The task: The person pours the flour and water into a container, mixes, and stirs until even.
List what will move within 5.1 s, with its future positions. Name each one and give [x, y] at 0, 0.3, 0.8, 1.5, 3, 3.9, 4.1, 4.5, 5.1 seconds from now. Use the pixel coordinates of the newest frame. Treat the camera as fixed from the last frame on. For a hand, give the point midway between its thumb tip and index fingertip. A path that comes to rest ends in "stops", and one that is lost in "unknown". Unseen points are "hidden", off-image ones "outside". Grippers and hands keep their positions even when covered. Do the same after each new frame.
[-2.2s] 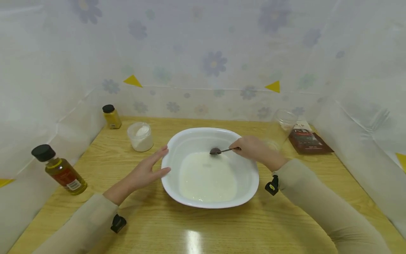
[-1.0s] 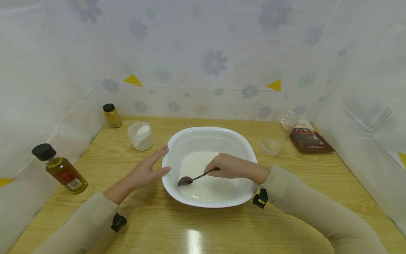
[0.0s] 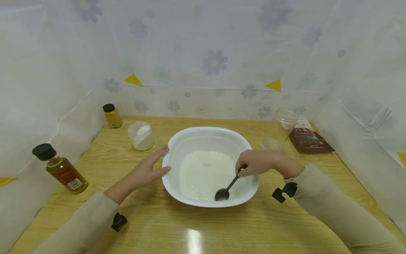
dark brown measuring spoon: [232, 183] [215, 174] [209, 164] [220, 158] [211, 170] [222, 164] [216, 154] [210, 158] [226, 154]
right hand: [240, 174] [225, 171] [218, 166] [228, 159] [225, 168] [233, 163] [227, 156] [219, 160] [232, 158]

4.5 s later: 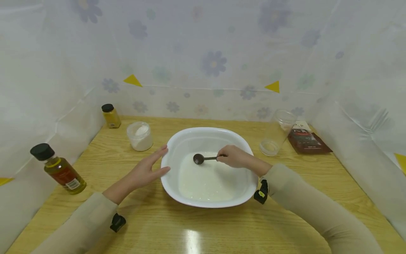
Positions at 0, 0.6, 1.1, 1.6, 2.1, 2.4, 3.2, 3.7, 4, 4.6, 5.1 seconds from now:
dark brown measuring spoon: [209, 158] [225, 154] [222, 179] [220, 157] [228, 171] [225, 149] [237, 181] [228, 152] [231, 154] [220, 171] [219, 156]
right hand: [219, 161] [232, 159] [232, 172] [229, 160] [237, 166] [233, 150] [243, 172] [234, 154] [238, 153] [230, 166] [225, 158]

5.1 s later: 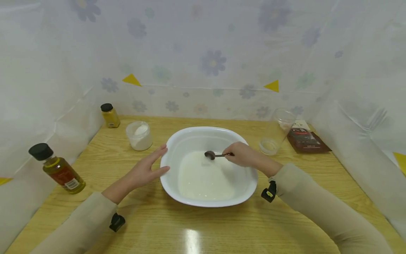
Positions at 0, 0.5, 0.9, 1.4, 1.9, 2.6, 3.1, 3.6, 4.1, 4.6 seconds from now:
dark brown measuring spoon: [218, 155] [218, 172] [209, 185] [198, 176] [222, 171] [223, 174] [232, 181] [219, 166] [217, 174] [217, 169]
right hand: [224, 158] [227, 169] [221, 175] [210, 172] [231, 165] [233, 168] [240, 171] [229, 164] [229, 169] [228, 167]

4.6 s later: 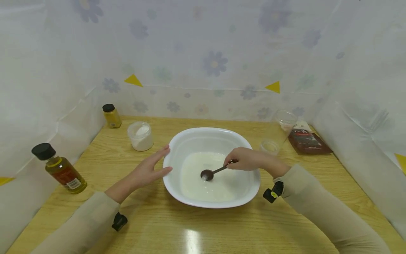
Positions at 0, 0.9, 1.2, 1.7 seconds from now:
dark brown measuring spoon: [218, 170] [214, 152] [196, 170] [235, 164]
right hand: [229, 168] [221, 153] [207, 168] [241, 161]

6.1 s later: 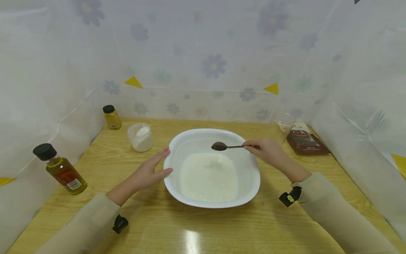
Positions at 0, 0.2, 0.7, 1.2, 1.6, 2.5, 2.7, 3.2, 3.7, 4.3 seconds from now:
dark brown measuring spoon: [233, 147] [238, 143] [249, 138] [260, 139] [270, 147] [279, 163] [275, 168] [272, 173] stops
right hand: [246, 148] [250, 145] [260, 144] [269, 147] [278, 155] [283, 174] [281, 180] [278, 183] stops

